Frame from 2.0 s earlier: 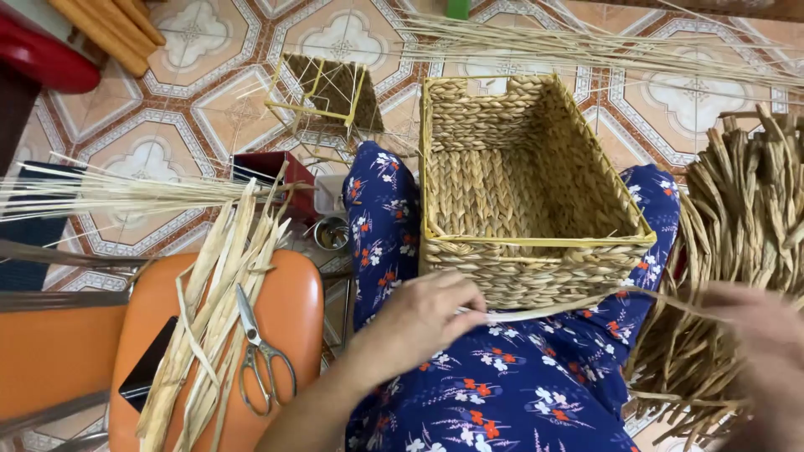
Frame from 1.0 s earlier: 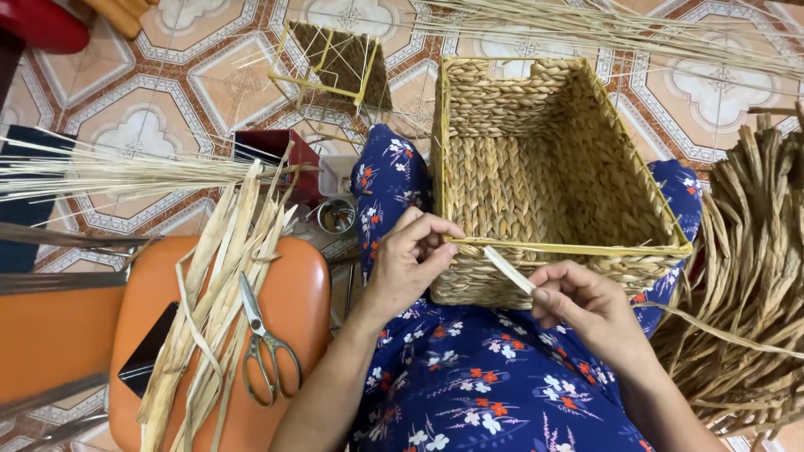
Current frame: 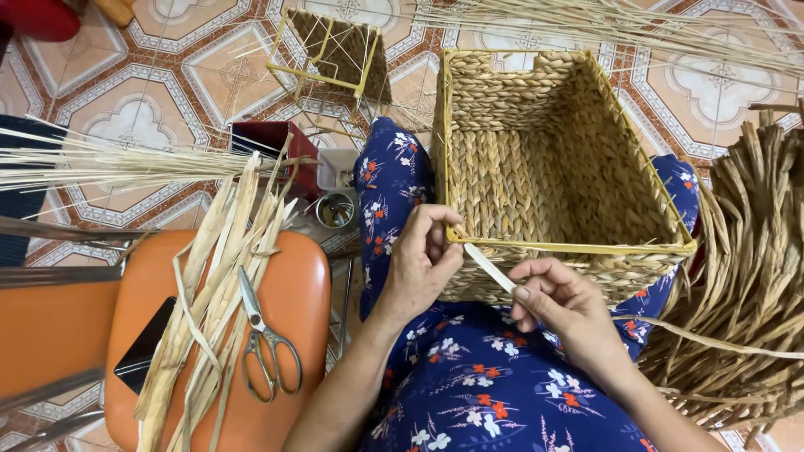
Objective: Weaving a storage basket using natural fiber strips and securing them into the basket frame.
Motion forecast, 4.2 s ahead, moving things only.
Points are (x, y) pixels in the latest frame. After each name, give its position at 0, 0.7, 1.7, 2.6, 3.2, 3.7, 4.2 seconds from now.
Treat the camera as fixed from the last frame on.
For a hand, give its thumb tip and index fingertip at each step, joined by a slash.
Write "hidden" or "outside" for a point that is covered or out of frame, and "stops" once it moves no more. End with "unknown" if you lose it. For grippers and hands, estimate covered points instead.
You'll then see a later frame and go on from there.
woven rectangular basket: (550, 176) (551, 175) (547, 168) (548, 173) (549, 171) (562, 173) (560, 155)
long dried fiber strip: (653, 321) (638, 321) (530, 308) (528, 291) (527, 277) (528, 277) (533, 244)
left hand: (457, 247)/(459, 226) (460, 249)/(461, 224) (458, 247)/(445, 233) (438, 240)/(442, 231) (436, 237)/(438, 237) (441, 227)/(446, 226) (440, 203)/(444, 202)
right hand: (522, 290)/(512, 280) (503, 288)/(500, 264) (470, 229)/(472, 231) (459, 233)/(463, 235) (489, 229)/(479, 222) (558, 245)/(566, 244) (555, 224)/(561, 218)

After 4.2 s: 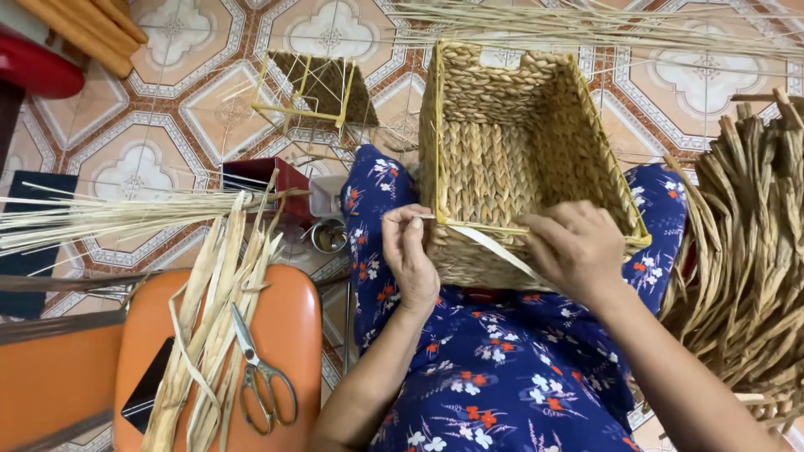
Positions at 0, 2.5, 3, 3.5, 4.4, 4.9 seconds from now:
long dried fiber strip: (505, 255) (601, 57) (571, 113) (642, 163) (582, 70) (513, 64)
left hand: (411, 221)/(415, 220) (445, 211)/(441, 208) (447, 211)/(444, 208) (442, 209)/(438, 207) (447, 228)/(439, 211) (448, 229)/(440, 201)

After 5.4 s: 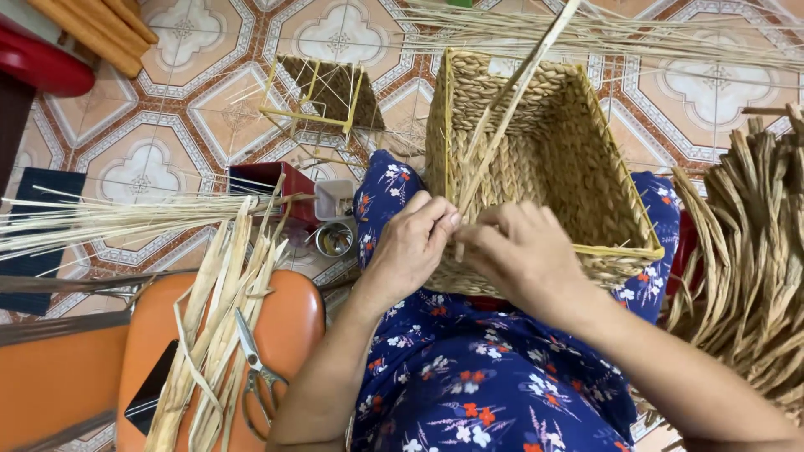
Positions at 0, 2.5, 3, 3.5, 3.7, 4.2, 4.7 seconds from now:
woven rectangular basket: (538, 173) (523, 183) (529, 181) stops
long dried fiber strip: (521, 88) (592, 252) (603, 126) (622, 160) (651, 142) (588, 89) (651, 142)
left hand: (455, 215)/(451, 217) (464, 239)/(468, 220) (470, 237)/(466, 229) (470, 237)/(467, 225) (476, 232)/(468, 226) (461, 238)/(456, 225) (462, 243)/(452, 224)

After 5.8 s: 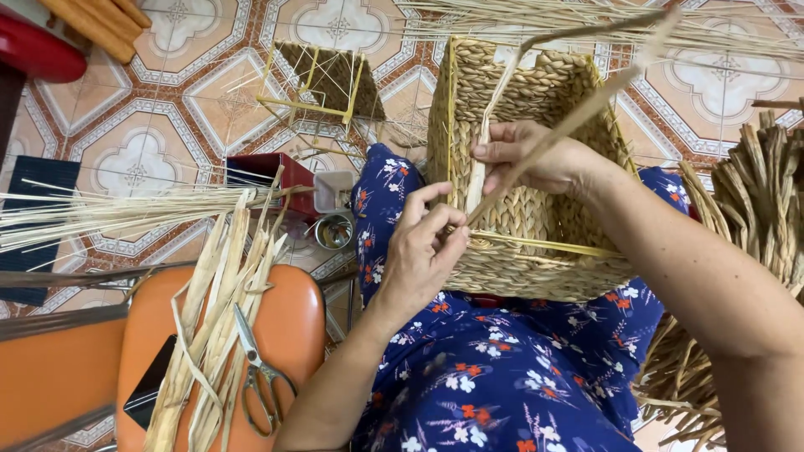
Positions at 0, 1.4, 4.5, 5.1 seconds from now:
long dried fiber strip: (609, 88) (536, 102) (623, 114) (614, 123)
right hand: (478, 151)/(476, 157) (481, 258)/(481, 240) (588, 11)/(578, 40) (560, 57)/(551, 77)

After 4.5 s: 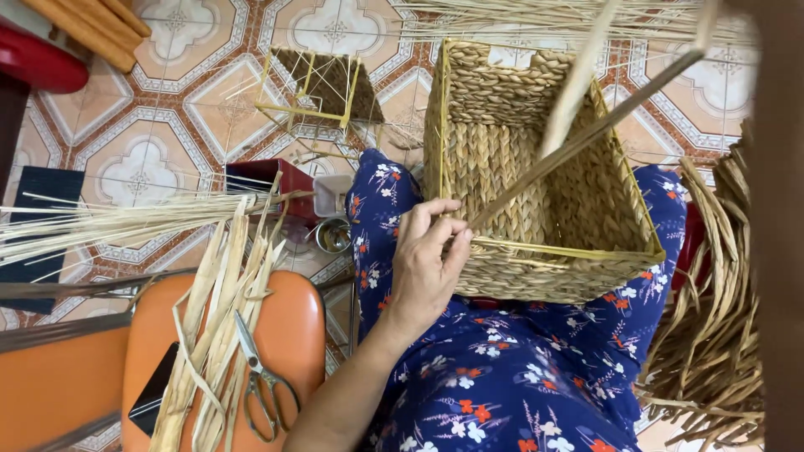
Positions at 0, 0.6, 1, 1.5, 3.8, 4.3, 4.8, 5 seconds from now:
long dried fiber strip: (622, 110) (613, 120) (591, 116) (498, 115) (596, 85) (619, 103) (626, 107) (634, 161)
left hand: (469, 236)/(463, 231) (472, 246)/(462, 235) (467, 246)/(457, 229) (467, 235)/(461, 237) (487, 236)/(474, 232) (484, 236)/(471, 236) (478, 230)/(469, 229) (473, 228)/(467, 224)
right hand: (584, 7)/(576, 37) (558, 55)/(549, 75) (521, 78)/(513, 101) (517, 216)/(523, 207) unknown

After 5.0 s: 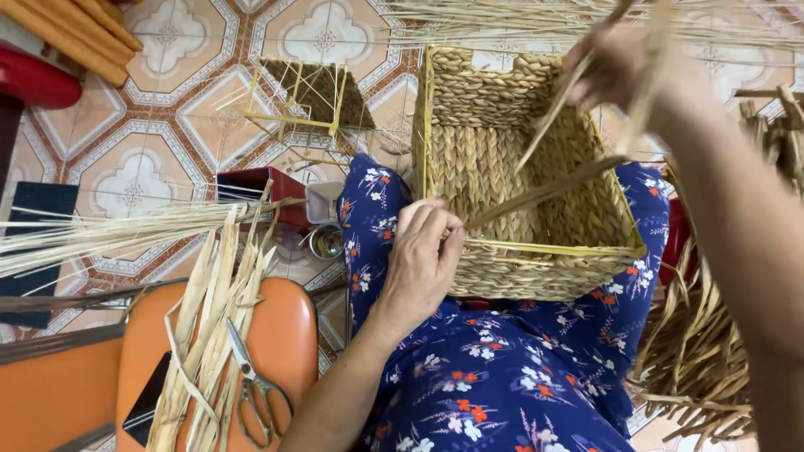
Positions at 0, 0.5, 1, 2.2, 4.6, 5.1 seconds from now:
long dried fiber strip: (618, 158) (518, 126) (556, 139) (432, 129) (635, 146) (643, 171)
left hand: (461, 229)/(456, 225) (469, 247)/(456, 234) (472, 245)/(454, 227) (458, 251)/(450, 224) (461, 244)/(470, 232) (463, 237)/(473, 229)
right hand: (590, 42)/(579, 57) (507, 109)/(500, 126) (509, 104)/(496, 131) (472, 189)/(463, 193) unknown

